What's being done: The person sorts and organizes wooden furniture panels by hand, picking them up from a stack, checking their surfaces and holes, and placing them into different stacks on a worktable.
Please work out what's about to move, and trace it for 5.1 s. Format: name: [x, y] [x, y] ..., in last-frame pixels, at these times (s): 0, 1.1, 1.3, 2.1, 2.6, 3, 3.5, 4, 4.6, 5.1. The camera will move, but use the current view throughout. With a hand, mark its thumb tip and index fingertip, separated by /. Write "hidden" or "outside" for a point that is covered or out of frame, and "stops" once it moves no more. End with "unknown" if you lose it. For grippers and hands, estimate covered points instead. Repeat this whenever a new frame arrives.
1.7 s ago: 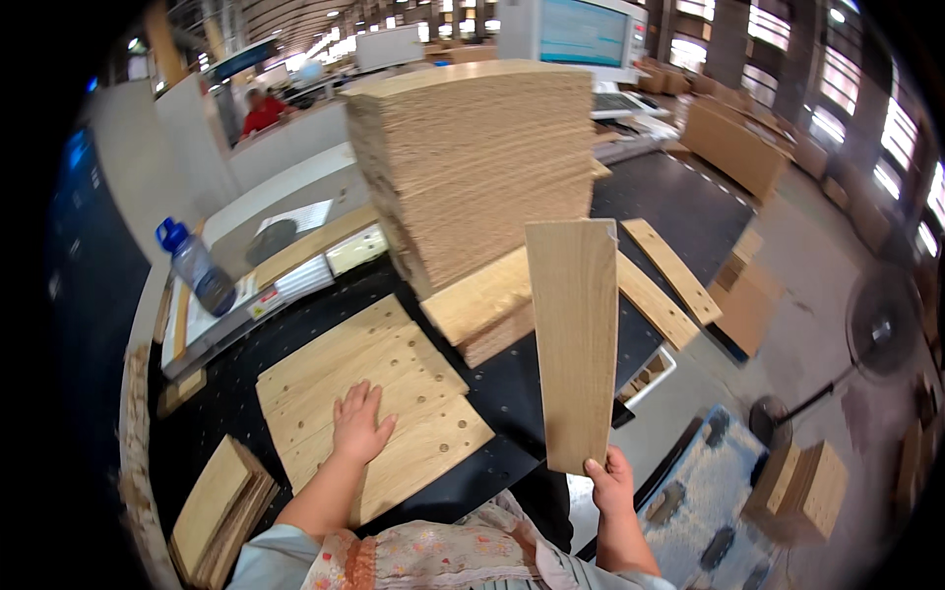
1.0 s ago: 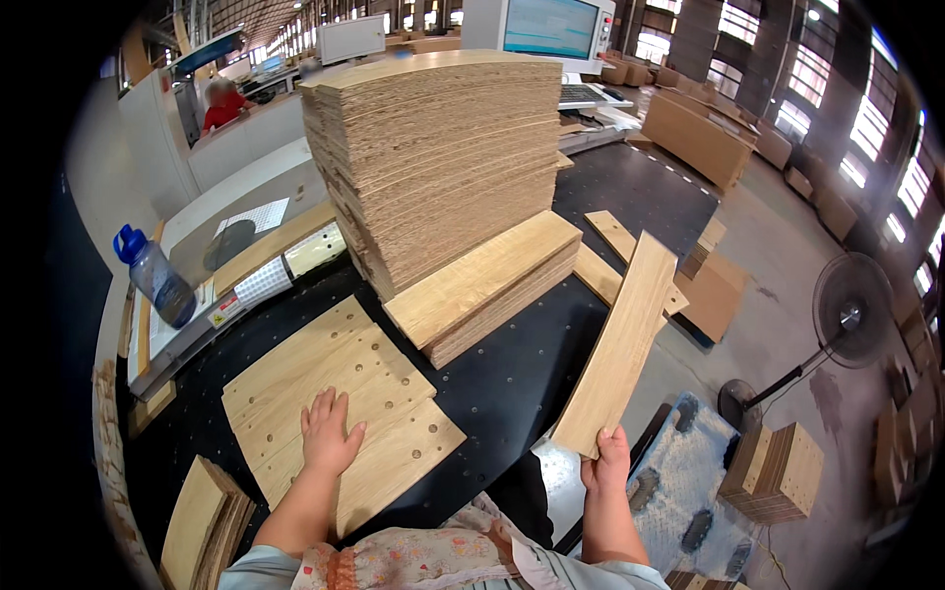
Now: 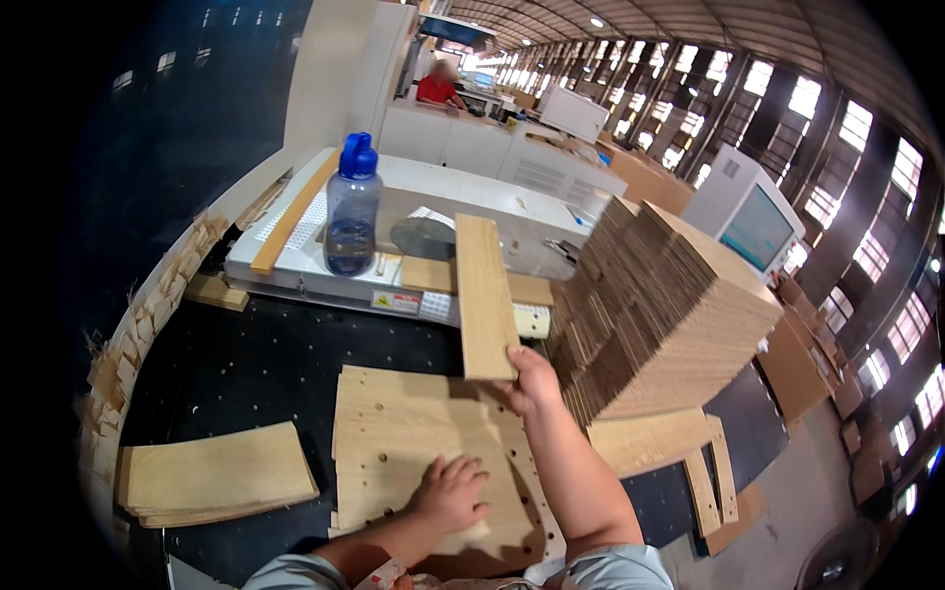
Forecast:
plain wooden panel: [484, 295] [499, 257] stops
left hand: [485, 507]/[484, 473] [488, 491]/[486, 459] [457, 510]/[456, 476] [356, 576]/[340, 537] [314, 554]/[300, 523] [377, 537]/[372, 503] [402, 488]/[358, 446] [388, 476]/[337, 442] [370, 526]/[342, 486] [241, 540]/[231, 530]
right hand: [513, 344]/[503, 344] [544, 545]/[544, 535] [552, 547]/[559, 530] [553, 541]/[567, 518] [558, 530]/[568, 511] [569, 516]/[583, 494] [579, 526]/[591, 505] [583, 520]/[594, 498] [541, 504]/[550, 478] [298, 521]/[274, 492]

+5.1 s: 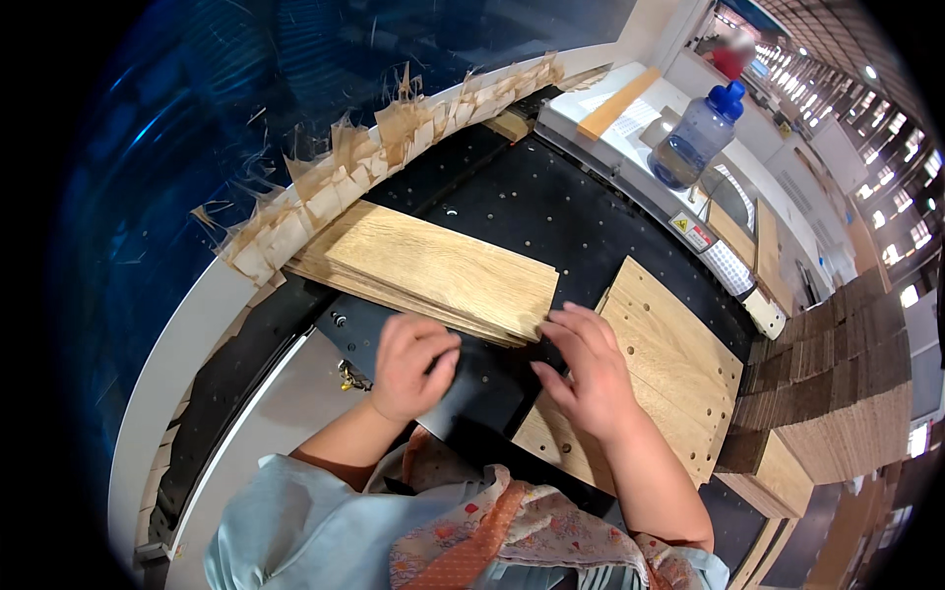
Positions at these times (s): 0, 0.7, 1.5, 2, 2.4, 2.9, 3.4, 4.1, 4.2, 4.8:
chipped wooden panel: [439, 267] [439, 267] [439, 267] [439, 267] [439, 267] [439, 267] [429, 267] [525, 351] [564, 359] [757, 329]
left hand: [454, 355]/[456, 341] [467, 320]/[468, 312] [471, 315]/[471, 310] [465, 312]/[468, 310] [463, 311]/[467, 307] [449, 320]/[450, 316] [421, 351]/[417, 349] [482, 380]/[486, 385] [518, 385]/[519, 387] [647, 361]/[651, 353]
right hand: [544, 366]/[549, 329] [514, 348]/[525, 281] [507, 344]/[518, 276] stops

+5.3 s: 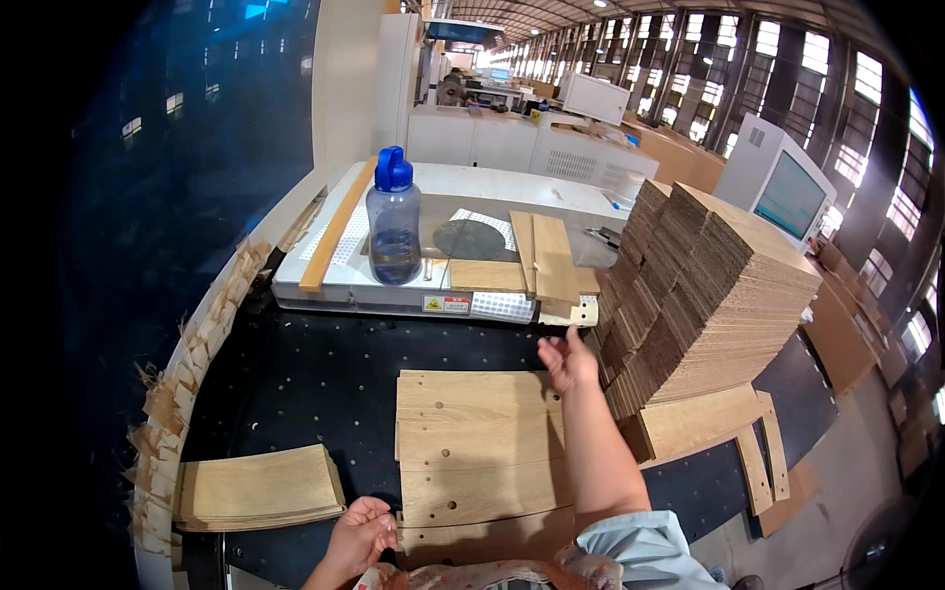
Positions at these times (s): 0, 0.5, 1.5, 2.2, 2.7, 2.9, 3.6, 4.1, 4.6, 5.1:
plain wooden panel: [701, 419] [701, 419] [701, 419] [688, 437] [394, 425] [387, 463] [357, 464] [366, 473] [384, 420] [494, 492]
left hand: [383, 518]/[382, 509] [352, 580]/[358, 581] [403, 566]/[405, 549] [424, 551]/[426, 529] [433, 498]/[432, 459] [400, 481]/[427, 468] [343, 479]/[393, 447] [316, 465]/[355, 438] [436, 504]/[432, 446] [470, 527]/[494, 478]
right hand: [565, 328]/[550, 336] [568, 447]/[558, 436] [655, 443]/[684, 439] [598, 519]/[603, 500] [514, 567]/[520, 547] [502, 586]/[472, 532] [487, 560]/[485, 511] [583, 487]/[578, 466] [457, 551]/[475, 475] [556, 517]/[532, 471]

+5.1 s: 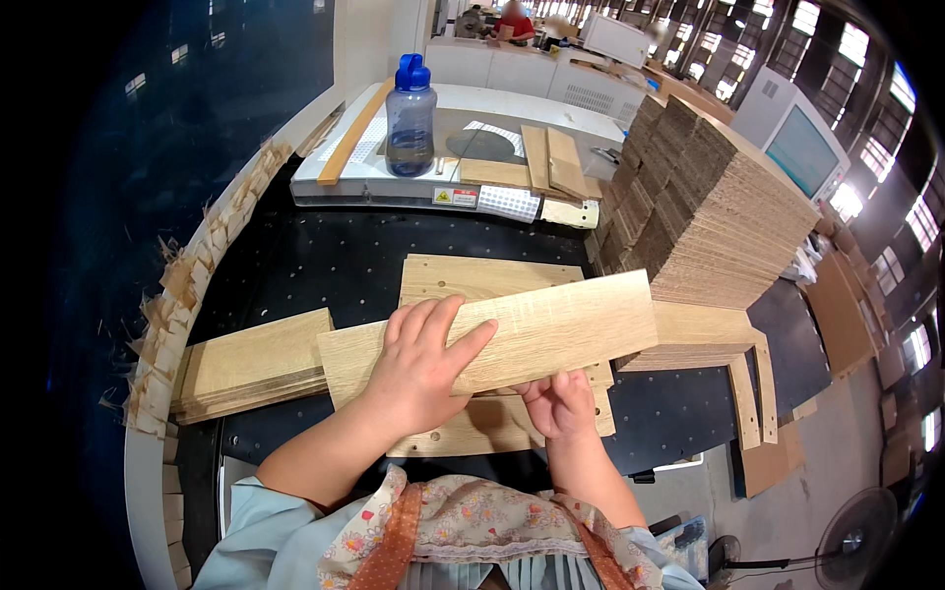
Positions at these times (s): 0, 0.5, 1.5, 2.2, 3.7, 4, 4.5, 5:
plain wooden panel: [492, 339] [416, 360] [269, 352] [273, 351] [267, 345] stops
bunch of drilled wooden panels: [495, 398] [495, 398] [495, 398] [495, 398] [507, 369] [503, 362] [500, 321] [496, 321]
left hand: [465, 387]/[494, 326] [443, 409]/[456, 338] [247, 410]/[247, 327] [248, 402]/[258, 323] [405, 417]/[395, 378] [413, 402]/[398, 369] [408, 349]/[394, 316] [399, 338]/[393, 317]
right hand: [550, 379]/[531, 336] [495, 383]/[478, 355] [468, 391]/[455, 380] [488, 399]/[479, 387] [607, 377]/[617, 356] [590, 370]/[608, 352] [579, 330]/[602, 309] [575, 335]/[598, 316]

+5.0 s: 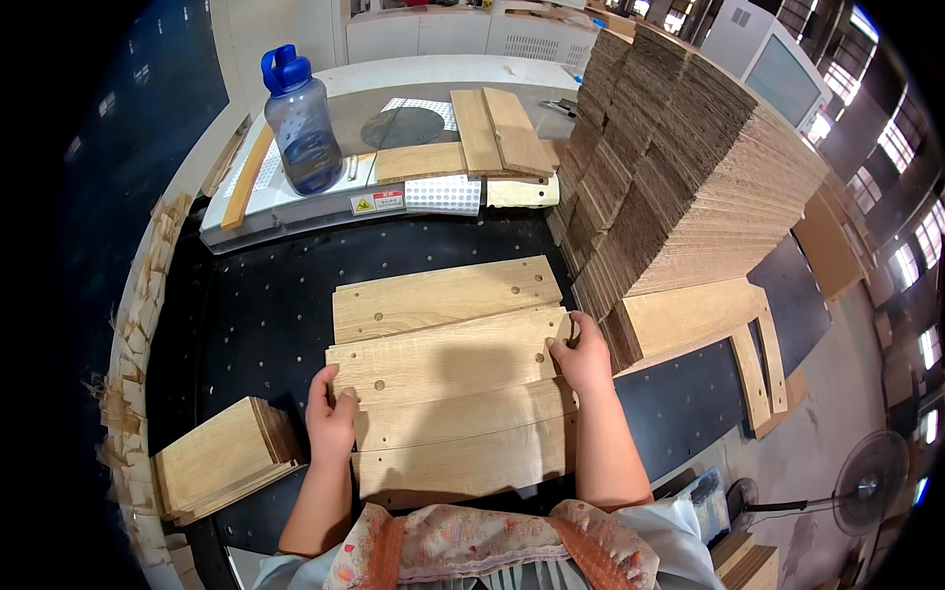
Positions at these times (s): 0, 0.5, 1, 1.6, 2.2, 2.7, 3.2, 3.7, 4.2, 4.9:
bunch of drilled wooden panels: [449, 351] [439, 297] [444, 299] [427, 253] [432, 236] [433, 226] [435, 268] stops
drilled wooden panel: hidden [457, 344] [457, 344] [457, 344] [457, 344] [457, 344] [457, 344] [449, 323] [450, 340] [450, 351]
left hand: [347, 389]/[336, 365] [333, 323]/[320, 304] [317, 320]/[311, 302] [314, 280]/[297, 258] [334, 269]/[310, 232] [333, 255]/[318, 220] [332, 304]/[316, 272] [338, 338]/[310, 311] [357, 348]/[341, 327] [350, 356]/[344, 347]
right hand: [549, 340]/[573, 311] [529, 280]/[557, 260] [547, 286]/[572, 262] [525, 251]/[555, 215] [522, 244]/[544, 213] [520, 243]/[541, 210] [529, 278]/[549, 243] [541, 315]/[568, 283] [546, 318]/[561, 296] [552, 326]/[562, 309]

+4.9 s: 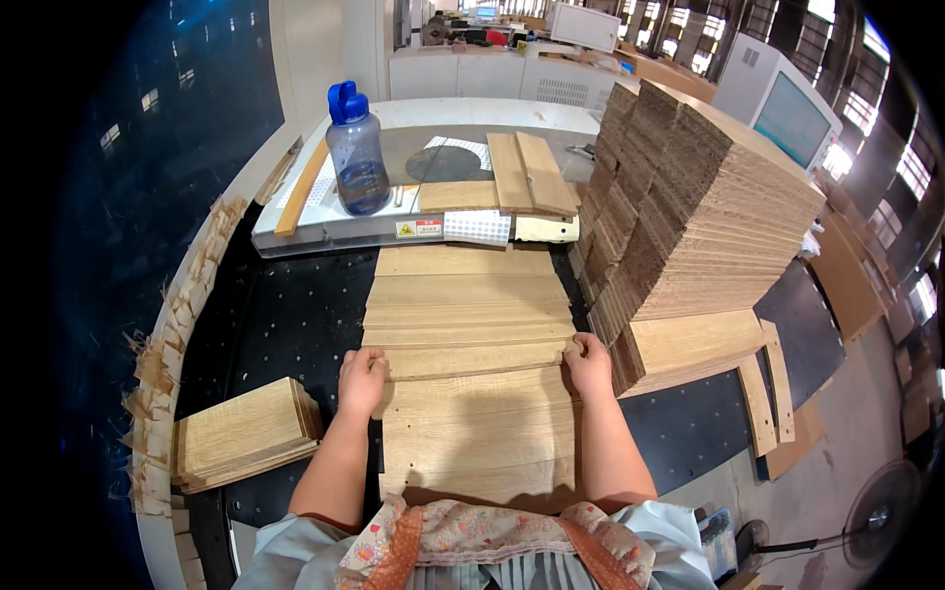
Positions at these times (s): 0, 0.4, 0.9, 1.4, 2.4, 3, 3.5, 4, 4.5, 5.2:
bunch of drilled wooden panels: [467, 288] [467, 288] [467, 293] [467, 300] [462, 318] [468, 315] [471, 295] stops
drilled wooden panel: [472, 358] [475, 369] [463, 372] [463, 372] [463, 372] [463, 372] [463, 372] [463, 372] [473, 368] [481, 336]
left hand: [381, 361]/[376, 354] [393, 369]/[378, 341] [394, 268]/[383, 261] [384, 284]/[375, 281] [377, 314]/[360, 302] [381, 302]/[375, 308] [434, 320]/[436, 276] [435, 326]/[442, 270] [408, 354]/[382, 310] [460, 309]/[453, 274]
right hand: [566, 348]/[576, 334] [567, 356]/[581, 332] [534, 266]/[549, 258] [548, 285]/[562, 281] [537, 348]/[537, 302] [479, 329]/[455, 299] [485, 298]/[471, 281] [497, 316]/[479, 268] [541, 345]/[552, 300] [510, 352]/[492, 325]

